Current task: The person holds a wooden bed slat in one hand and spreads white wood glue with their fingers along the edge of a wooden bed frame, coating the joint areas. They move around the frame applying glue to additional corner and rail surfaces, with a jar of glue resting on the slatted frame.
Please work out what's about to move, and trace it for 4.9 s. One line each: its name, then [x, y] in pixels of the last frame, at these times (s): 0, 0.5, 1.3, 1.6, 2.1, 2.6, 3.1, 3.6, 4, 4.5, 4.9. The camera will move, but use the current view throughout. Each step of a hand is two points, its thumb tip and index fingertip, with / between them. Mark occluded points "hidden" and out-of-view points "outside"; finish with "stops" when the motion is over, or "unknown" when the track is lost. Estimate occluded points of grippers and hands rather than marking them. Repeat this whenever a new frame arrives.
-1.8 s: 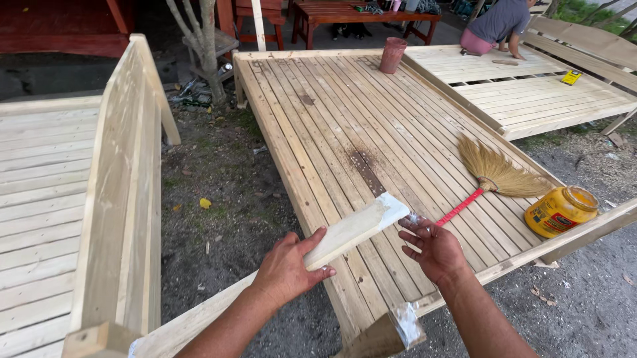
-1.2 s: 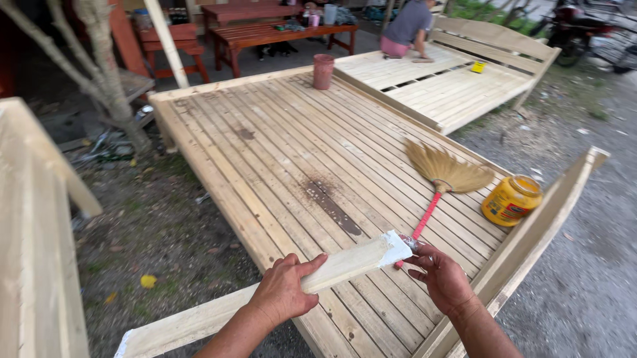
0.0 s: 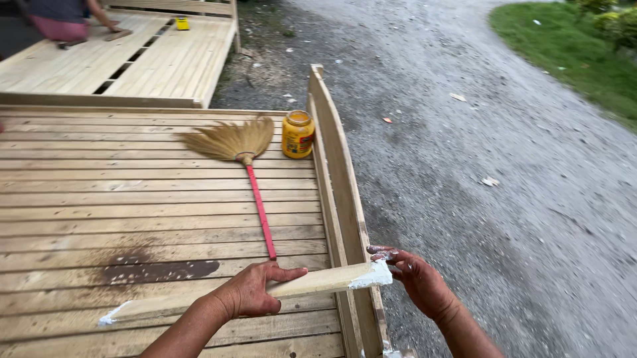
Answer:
wooden slat with glue-coated ends: [249, 293] [271, 282] [300, 319] [307, 332] [301, 350] [301, 339] [313, 346] outside outside outside outside
left hand: [274, 309]/[309, 270] [284, 309]/[327, 294] [296, 333]/[332, 325] [302, 340]/[337, 325] outside/[333, 343] [309, 353]/[337, 324] outside/[346, 329] outside/[332, 341] [272, 357]/[305, 341] outside/[320, 345] outside/[322, 343]
right hand: [400, 261]/[376, 253] [425, 333]/[402, 311] outside outside outside outside outside outside outside outside outside

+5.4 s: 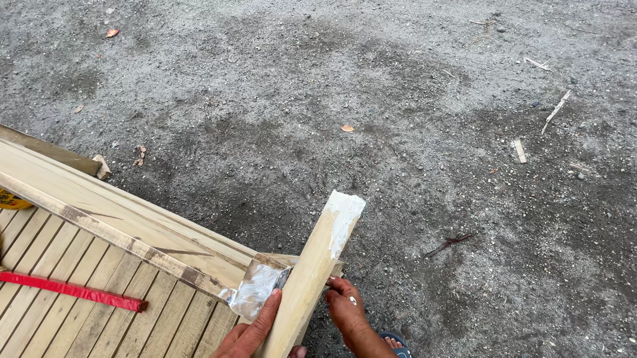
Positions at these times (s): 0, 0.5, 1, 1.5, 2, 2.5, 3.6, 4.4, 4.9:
wooden slat with glue-coated ends: [279, 342] [271, 339] [271, 336] [274, 340] [269, 338] [269, 335] [268, 340] [294, 351] [290, 348]
left hand: [302, 348]/[275, 285] [296, 343]/[268, 283] [296, 340]/[267, 281] [297, 341]/[269, 280] [290, 339]/[263, 277] [292, 335]/[266, 274] [291, 338]/[266, 276] [309, 356]/[288, 289] [311, 349]/[294, 290]
right hand: [326, 296]/[319, 283] [322, 300]/[316, 286] [324, 294]/[316, 279] [319, 294]/[311, 279] [317, 301]/[309, 283] [315, 289]/[310, 280] [327, 301]/[318, 274] [312, 305]/[319, 290] [321, 300]/[330, 285]

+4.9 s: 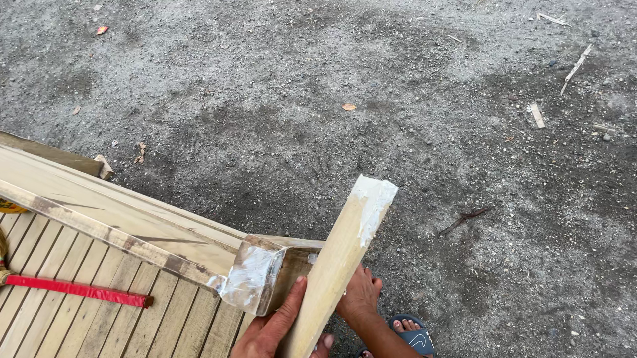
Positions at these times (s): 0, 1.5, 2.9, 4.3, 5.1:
wooden slat with glue-coated ends: [302, 336] [300, 344] [325, 293] [329, 295] [338, 310]
left hand: [323, 336]/[302, 276] [321, 348]/[296, 281] [323, 290]/[308, 260] [296, 281]/[293, 260] [313, 294]/[310, 272]
right hand: [333, 285]/[341, 270] [326, 265]/[334, 261] [415, 242]/[393, 206] [439, 256]/[403, 232] [406, 261]/[387, 256]

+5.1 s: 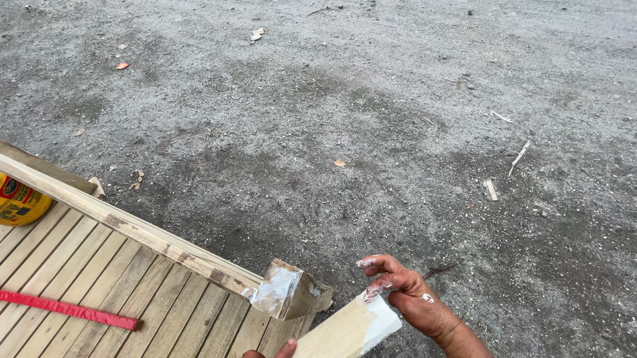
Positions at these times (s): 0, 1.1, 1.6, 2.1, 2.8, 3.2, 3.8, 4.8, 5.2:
wooden slat with glue-coated ends: [317, 348] outside outside hidden hidden hidden hidden [281, 341] [272, 335]
left hand: [295, 329]/[293, 310] [280, 342]/[286, 333] [280, 335]/[291, 336] unknown
right hand: [382, 302]/[366, 296] [370, 324]/[361, 301] [319, 315]/[315, 296] [307, 306]/[300, 306] [305, 314]/[302, 303] [305, 307]/[304, 294] [303, 311]/[295, 312] [307, 329]/[303, 289] [313, 316]/[315, 267]

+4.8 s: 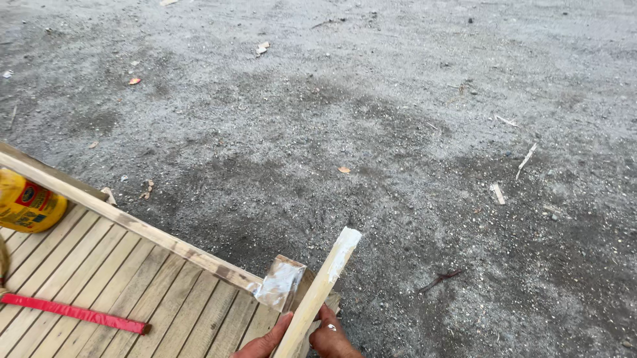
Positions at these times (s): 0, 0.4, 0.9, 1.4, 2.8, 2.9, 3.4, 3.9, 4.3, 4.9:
wooden slat with glue-coated ends: [288, 347] [278, 340] [247, 352] [243, 351] [264, 253] [264, 251] [234, 227] [185, 201] [134, 182] [23, 219]
left hand: [286, 331]/[297, 317] [275, 341]/[283, 306] [254, 357]/[250, 307] [251, 357]/[249, 306] [282, 236]/[274, 236] [278, 224]/[274, 231] [234, 187]/[235, 205] [183, 160]/[189, 177] [126, 141]/[134, 162] [0, 172]/[12, 194]
right hand: [313, 336]/[309, 296] [319, 322]/[321, 273] [355, 294]/[326, 256] [362, 278]/[324, 248] [325, 147]/[309, 130] [320, 138]/[303, 122] [247, 99]/[227, 93] [174, 84]/[150, 82] [86, 82]/[64, 86] outside

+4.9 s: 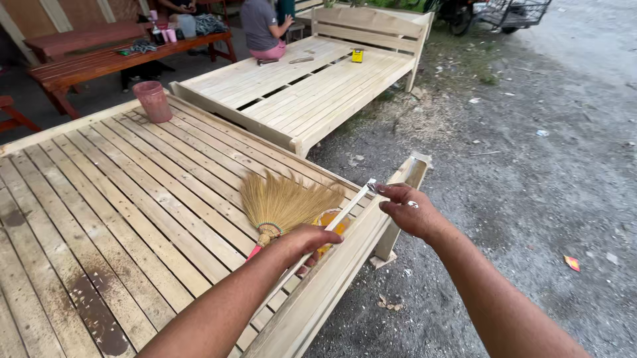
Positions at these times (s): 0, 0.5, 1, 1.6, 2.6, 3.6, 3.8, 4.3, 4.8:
wooden slat with glue-coated ends: [297, 264] [282, 233] [254, 240] [279, 264] [311, 277] [309, 283] [297, 284] [279, 267] [277, 302]
left hand: [341, 240]/[330, 243] [324, 213]/[309, 214] [301, 248]/[285, 245] [315, 272]/[305, 272] [336, 272]/[320, 274] [330, 286]/[321, 289] [316, 295]/[304, 301] [308, 266]/[297, 272] [300, 292]/[294, 287]
right hand: [382, 205]/[375, 190] [360, 169]/[351, 161] [335, 181]/[326, 176] [333, 201]/[325, 197] [332, 207]/[319, 206] [336, 205]/[326, 203] [333, 206]/[321, 206] [328, 215]/[314, 220] [331, 224]/[319, 230]

